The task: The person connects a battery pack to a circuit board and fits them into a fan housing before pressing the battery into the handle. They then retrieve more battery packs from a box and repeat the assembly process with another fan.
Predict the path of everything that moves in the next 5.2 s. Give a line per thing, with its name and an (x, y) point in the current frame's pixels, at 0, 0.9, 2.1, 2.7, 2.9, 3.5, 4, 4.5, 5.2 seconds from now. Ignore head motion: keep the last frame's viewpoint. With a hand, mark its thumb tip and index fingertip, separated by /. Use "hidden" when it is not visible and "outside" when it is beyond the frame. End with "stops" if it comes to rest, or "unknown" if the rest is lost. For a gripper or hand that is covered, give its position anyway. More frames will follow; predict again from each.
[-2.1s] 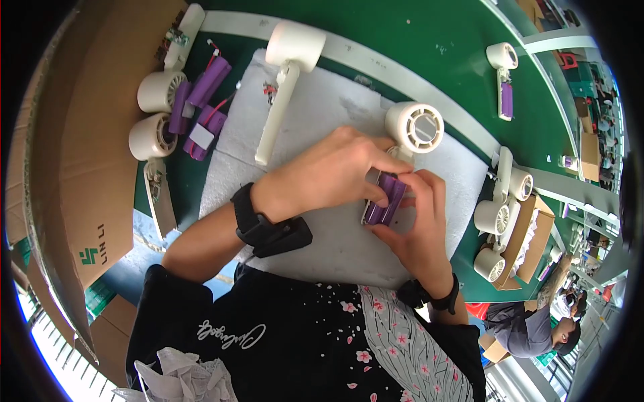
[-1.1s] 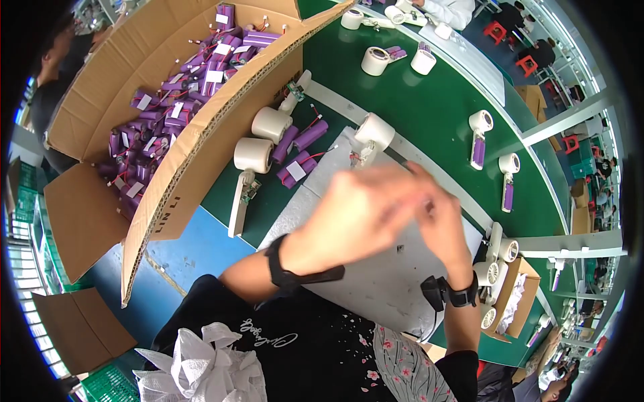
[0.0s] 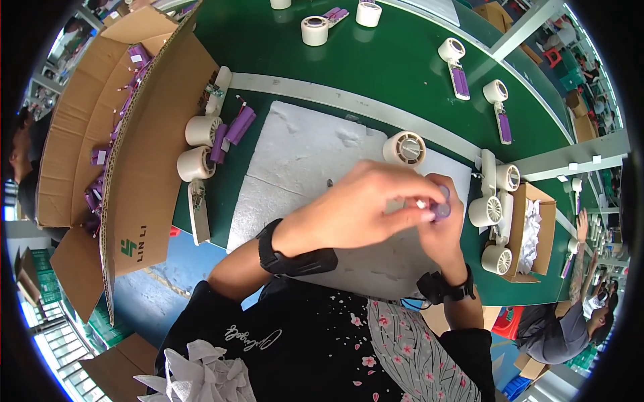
white handheld fan housing: (404, 157) (399, 172) (401, 172) (401, 170) (402, 172) (402, 173) (402, 173) (400, 173) (395, 169)
purple battery pack: (440, 203) (404, 218) (403, 223) (415, 218) (416, 215) (420, 211) (415, 212) (431, 197) hidden
left hand: (418, 210)/(427, 193) (372, 201)/(382, 189) (388, 206)/(398, 187) (384, 202)/(402, 178) (385, 207)/(402, 181) (388, 203)/(392, 184) (387, 204)/(395, 185) (390, 200)/(404, 191) (388, 198)/(400, 185)
right hand: (409, 200)/(420, 183) (389, 208)/(396, 202) (392, 219)/(394, 209) (401, 209)/(399, 192) (404, 208)/(403, 192) (402, 203)/(408, 187) (400, 201)/(406, 187) (408, 197)/(417, 183) (418, 192)/(413, 210)

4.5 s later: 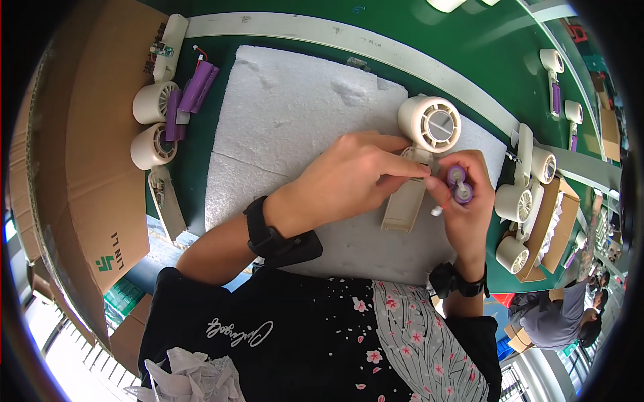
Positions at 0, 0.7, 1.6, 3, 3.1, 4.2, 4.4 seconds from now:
white handheld fan housing: (423, 146) (415, 139) (415, 141) (416, 140) (416, 140) (416, 133) (415, 140)
purple battery pack: (460, 186) hidden (424, 211) hidden hidden (434, 193) (436, 202)
left hand: (405, 179)/(425, 171) (402, 174)/(421, 161) (406, 174)/(423, 161) (395, 178)/(424, 161) (395, 178)/(425, 160) (392, 170)/(420, 159) (395, 174)/(422, 160)
right hand: (429, 176)/(442, 159) (443, 173)/(433, 191) (410, 189)/(414, 180) (408, 187)/(410, 180) (408, 186)/(410, 178) (413, 171)/(423, 148) (424, 178)/(432, 153)

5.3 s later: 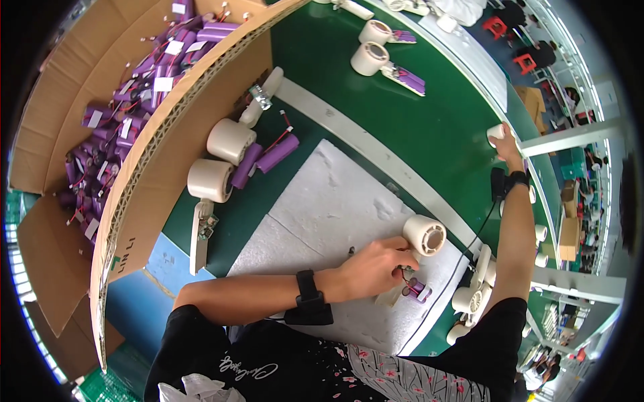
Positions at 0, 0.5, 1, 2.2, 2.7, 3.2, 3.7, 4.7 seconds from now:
white handheld fan housing: (417, 246) (394, 288) (419, 236) (412, 245) stops
purple battery pack: (417, 290) (417, 290) (417, 290) (411, 285) (417, 286) (411, 307) (416, 306) (400, 284)
white handheld fan housing: (496, 136) (327, 181) (315, 179) stops
left hand: (396, 270)/(413, 265) (401, 270)/(415, 264) (399, 259)/(417, 256) (391, 262)/(411, 259) (389, 263)/(411, 258) (391, 267)/(410, 258) (391, 270)/(411, 261) (380, 265)/(412, 259)
right hand: (488, 134)/(502, 119) (343, 204)/(326, 159) (442, 300)/(446, 274) (418, 294)/(421, 290) (457, 299)/(468, 278) (403, 315)/(409, 274) (403, 337)/(407, 282) (383, 310)/(399, 282)

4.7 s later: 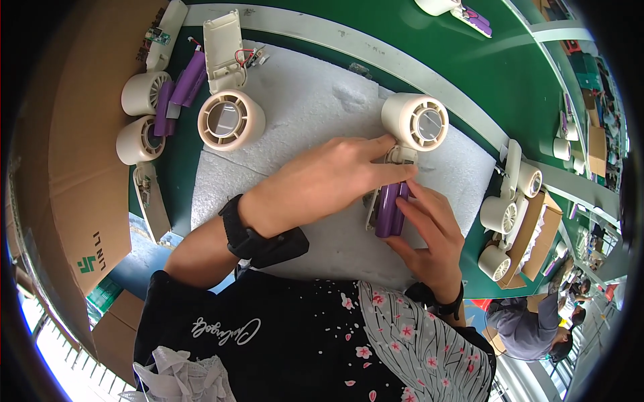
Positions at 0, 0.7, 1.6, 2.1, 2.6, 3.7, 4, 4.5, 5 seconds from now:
white handheld fan housing: (408, 144) (409, 141) (409, 133) (498, 34) stops
purple battery pack: (391, 207) (390, 203) (388, 194) (508, 72) stops
white handheld fan housing: hidden hidden outside outside outside (357, 31) (396, 166) (390, 181) (407, 154)
purple battery pack: (190, 78) (190, 78) (190, 78) (190, 78) (190, 78) (218, 57) (225, 61) (144, 52) (470, 214)
left hand: (367, 179)/(409, 166) (388, 191)/(414, 166) (384, 194)/(414, 161) (402, 179)/(407, 154) (433, 238)/(376, 221) (216, 79)/(213, 54) (208, 72)/(213, 60) (167, 53)/(151, 36) (380, 185)/(394, 161)
right hand: (388, 238)/(398, 200) (384, 232)/(398, 208) (381, 223)/(398, 177) (440, 51)/(448, 24) outside (395, 17)/outside (417, 120)/(455, 111) (483, 357)/(483, 316) (441, 201)/(445, 199)

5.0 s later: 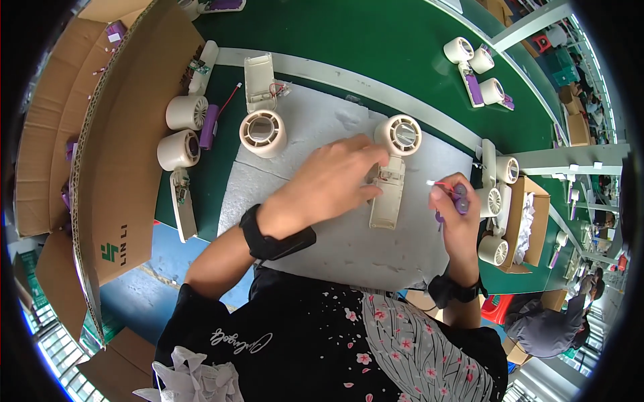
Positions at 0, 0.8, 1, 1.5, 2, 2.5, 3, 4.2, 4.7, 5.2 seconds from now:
purple battery pack: (456, 200) (404, 214) (406, 213) (406, 211) (424, 205) (416, 211) (418, 212) (410, 213) (411, 199) (413, 196)
left hand: (378, 184)/(385, 161) (360, 187)/(379, 180) (360, 194)/(377, 188) (371, 198)/(381, 189) (380, 197)/(379, 187) (388, 192)/(381, 183) (372, 195)/(391, 178) (370, 189)/(391, 169) (371, 190)/(396, 169) (373, 185)/(390, 172)
right hand: (429, 192)/(433, 193) (382, 203)/(393, 198) (383, 202)/(394, 198) (385, 200)/(394, 196) (397, 194)/(409, 180) (388, 201)/(392, 191) (389, 202)/(392, 193) (388, 201)/(391, 191) (384, 193)/(400, 167) (385, 191)/(397, 164)

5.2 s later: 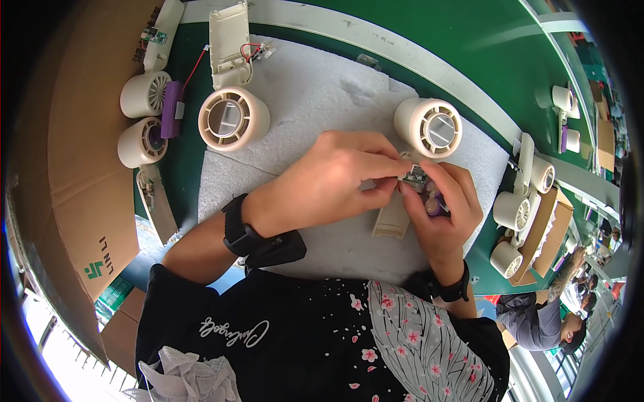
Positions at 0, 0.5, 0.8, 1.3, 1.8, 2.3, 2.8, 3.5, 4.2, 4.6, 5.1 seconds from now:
white handheld fan housing: (422, 149) (421, 148) (421, 148) (422, 149) (422, 149) (422, 148) (415, 150) (405, 134) (412, 137) stops
purple battery pack: (435, 200) (434, 198) (441, 196) (438, 202) (439, 205) (438, 206) (438, 195) (424, 183) stops
left hand: (387, 181)/(411, 169) (387, 180)/(409, 170) (395, 185)/(416, 159) (393, 191)/(416, 165) (391, 189)/(413, 165) (393, 182)/(409, 162) (386, 182)/(416, 174) (380, 167)/(410, 157) (384, 170)/(412, 159) stops
right hand: (400, 185)/(421, 159) (403, 184)/(421, 157) (407, 179)/(424, 159) (411, 187)/(421, 172) (411, 184)/(421, 173) (413, 181)/(422, 168) (412, 185)/(429, 166) (436, 194)/(443, 181) (434, 203)/(439, 198) stops

